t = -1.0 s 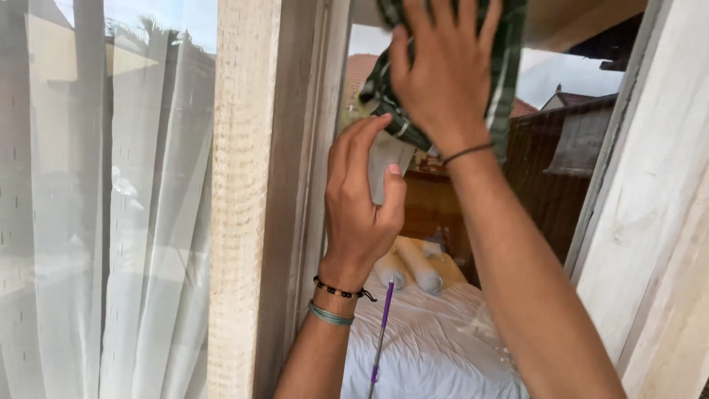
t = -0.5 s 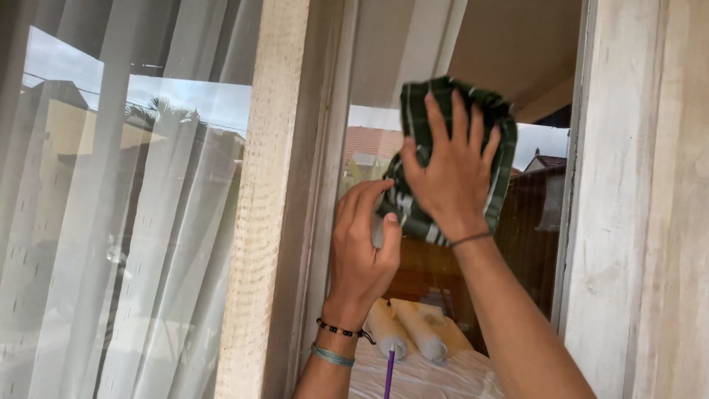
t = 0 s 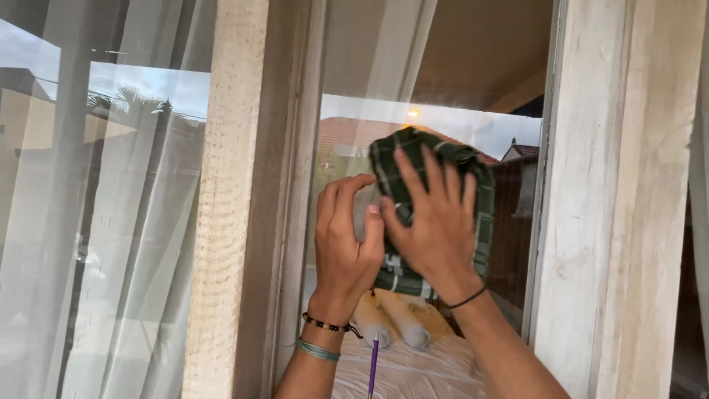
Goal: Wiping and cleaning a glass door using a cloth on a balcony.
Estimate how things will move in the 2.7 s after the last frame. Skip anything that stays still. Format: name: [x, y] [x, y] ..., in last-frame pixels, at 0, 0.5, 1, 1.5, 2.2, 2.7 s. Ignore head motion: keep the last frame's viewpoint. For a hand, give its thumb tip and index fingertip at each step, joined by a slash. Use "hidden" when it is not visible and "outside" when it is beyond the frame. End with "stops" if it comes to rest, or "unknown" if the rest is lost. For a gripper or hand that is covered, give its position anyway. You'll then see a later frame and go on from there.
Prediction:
green checkered cloth: [432, 208] [362, 153] [500, 263] [355, 347] outside outside
left hand: [368, 204]/[374, 173] [353, 218]/[352, 189] [424, 311]/[428, 272] outside/[359, 373] outside outside
right hand: [383, 201]/[394, 150] [321, 144]/[331, 99] [456, 243]/[482, 204] [313, 347]/[319, 311] outside outside

